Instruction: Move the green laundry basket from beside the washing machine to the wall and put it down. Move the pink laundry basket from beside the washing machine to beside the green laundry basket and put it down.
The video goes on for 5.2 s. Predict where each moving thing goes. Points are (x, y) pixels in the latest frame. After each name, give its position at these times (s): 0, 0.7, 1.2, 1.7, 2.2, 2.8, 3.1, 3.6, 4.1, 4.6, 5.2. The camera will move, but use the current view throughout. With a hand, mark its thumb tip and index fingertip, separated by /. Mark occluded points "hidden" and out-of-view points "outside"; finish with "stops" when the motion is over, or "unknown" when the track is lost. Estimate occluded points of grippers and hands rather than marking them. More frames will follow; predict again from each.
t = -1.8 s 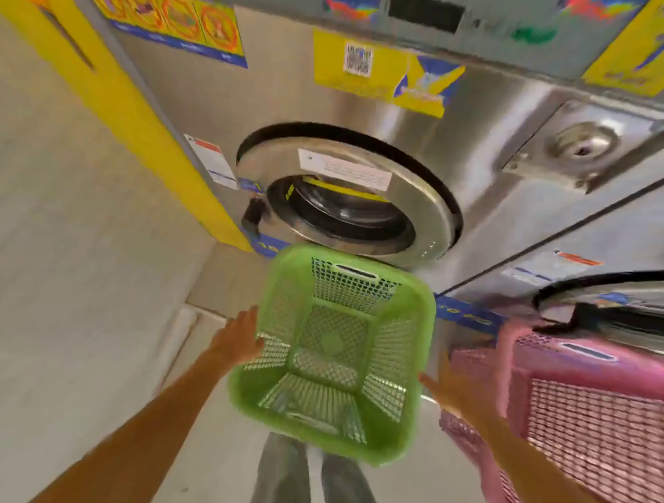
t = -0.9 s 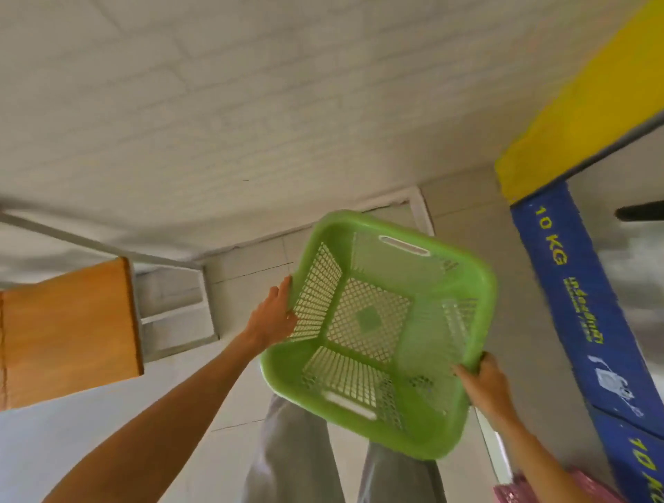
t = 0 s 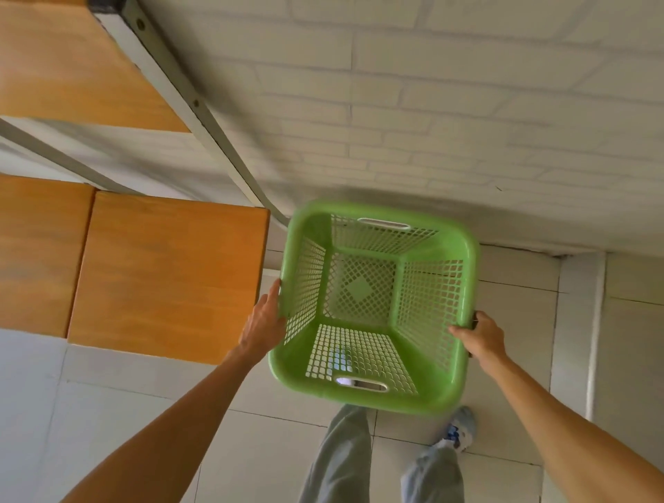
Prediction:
green laundry basket: (370, 303) (371, 287) (357, 265) stops
left hand: (278, 313)/(279, 276) (284, 295)/(284, 268) (322, 367)/(313, 291) outside unknown
right hand: (447, 328)/(460, 319) (449, 302)/(462, 304) (523, 391)/(530, 373) unknown

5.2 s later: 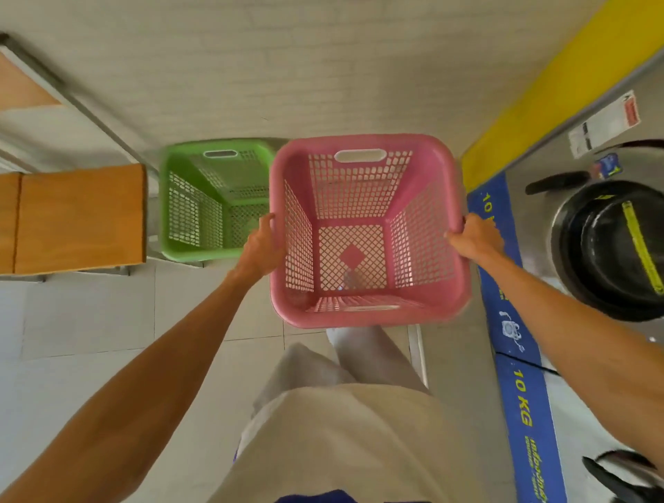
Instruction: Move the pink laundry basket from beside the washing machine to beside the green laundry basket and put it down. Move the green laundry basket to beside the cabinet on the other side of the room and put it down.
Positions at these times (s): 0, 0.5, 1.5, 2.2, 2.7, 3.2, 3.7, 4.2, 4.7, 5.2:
green laundry basket: (218, 199) (218, 199) (218, 199) (233, 207) (236, 210) (175, 194) outside outside outside outside
pink laundry basket: (365, 233) (354, 198) (349, 177) (329, 173) stops
left hand: (284, 244)/(272, 216) (298, 215)/(294, 195) (299, 196)/(293, 177) (166, 207)/(157, 192) (166, 198)/(157, 185) (15, 176)/(8, 161) outside outside outside outside
right hand: (445, 232)/(456, 231) (409, 205)/(418, 203) (392, 185)/(407, 172) (269, 180)/(280, 174) (270, 190)/(276, 182) (203, 131)/(224, 117) outside outside outside outside

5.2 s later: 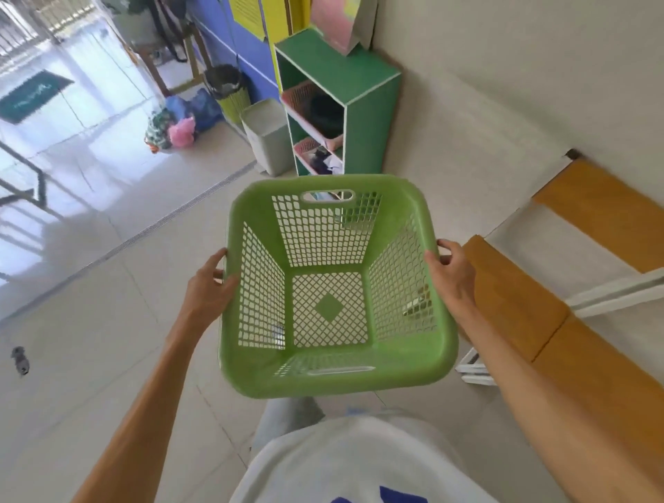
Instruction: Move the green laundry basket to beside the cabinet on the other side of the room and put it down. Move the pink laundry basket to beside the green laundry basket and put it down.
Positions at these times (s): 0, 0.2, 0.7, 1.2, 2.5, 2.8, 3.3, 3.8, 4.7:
green laundry basket: (334, 288) (343, 237) (390, 201) (395, 219) (401, 213) stops
left hand: (236, 271)/(226, 246) (267, 204)/(267, 183) (343, 153)/(353, 141) (365, 185)/(371, 176) (385, 164)/(392, 150) (403, 188)/(417, 173) (532, 377)/(560, 352) outside outside
right hand: (427, 251)/(435, 242) (434, 231)/(446, 225) (452, 225)/(467, 223) (434, 245)/(438, 243) (450, 215)/(444, 240) (468, 287)/(467, 318) outside outside outside

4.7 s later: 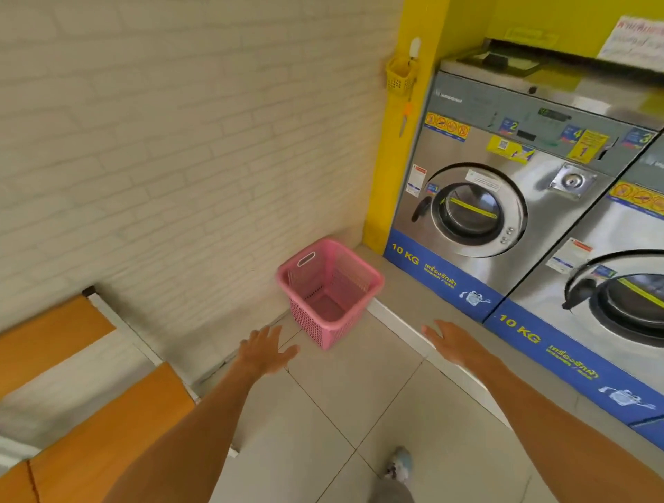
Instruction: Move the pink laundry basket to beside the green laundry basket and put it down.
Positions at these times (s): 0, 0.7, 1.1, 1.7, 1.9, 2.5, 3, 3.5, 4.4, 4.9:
pink laundry basket: (329, 290) (329, 290) (329, 290) (330, 292) (333, 288) (376, 376) outside outside hidden hidden
left hand: (298, 344)/(279, 324) (329, 274)/(305, 275) (332, 276)/(311, 282) (309, 293)/(296, 303) (308, 290)/(296, 301) (481, 415)/(484, 451) outside outside unknown
right hand: (422, 327)/(438, 323) (393, 231)/(395, 223) (378, 239)/(380, 233) (353, 255)/(354, 255) (342, 236)/(345, 239) (313, 302)/(294, 313) outside outside unknown

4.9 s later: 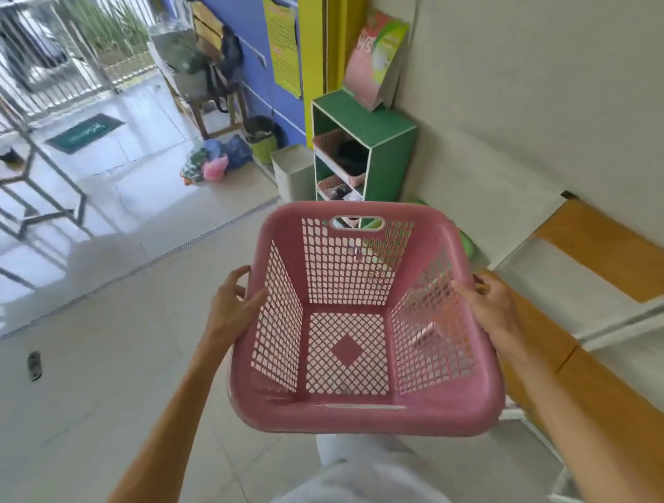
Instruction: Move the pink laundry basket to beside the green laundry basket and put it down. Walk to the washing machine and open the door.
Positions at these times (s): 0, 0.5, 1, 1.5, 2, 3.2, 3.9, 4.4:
pink laundry basket: (361, 324) (375, 190) (415, 148) (428, 209) (419, 232) (393, 167) hidden hidden
left hand: (268, 289)/(250, 265) (317, 171)/(316, 150) (367, 133)/(379, 119) (388, 186)/(397, 179) (386, 216)/(392, 212) (491, 130)/(521, 115) outside outside
right hand: (452, 281)/(457, 285) (456, 184)/(466, 189) (475, 184)/(488, 181) (465, 239)/(470, 238) (441, 255)/(448, 259) (639, 224)/outside unknown

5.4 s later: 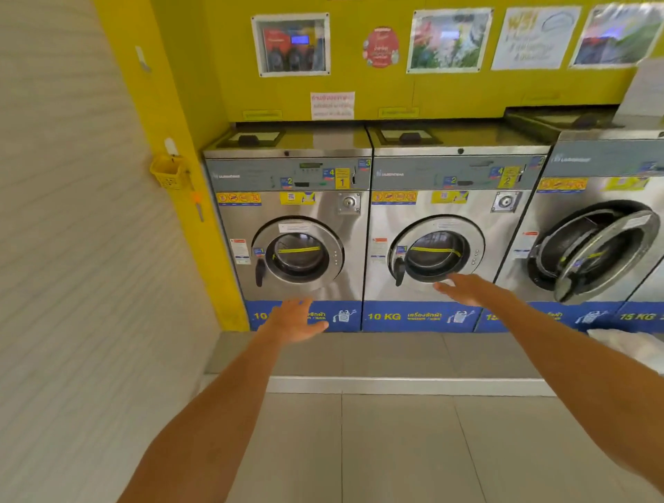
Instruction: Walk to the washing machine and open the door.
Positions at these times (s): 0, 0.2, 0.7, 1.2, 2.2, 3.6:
round steel washing machine door: (436, 252) (436, 252) (436, 252) (436, 252) (438, 251) (486, 280)
left hand: (328, 325)/(312, 302) (333, 301)/(327, 280) (351, 254)/(349, 243) (363, 260)/(362, 250) (365, 279)/(371, 263) (400, 250)/(395, 236)
right hand: (434, 284)/(447, 280) (425, 256)/(437, 255) (412, 242)/(422, 247) (398, 260)/(409, 260) (397, 273)/(399, 273) (505, 312)/(502, 310)

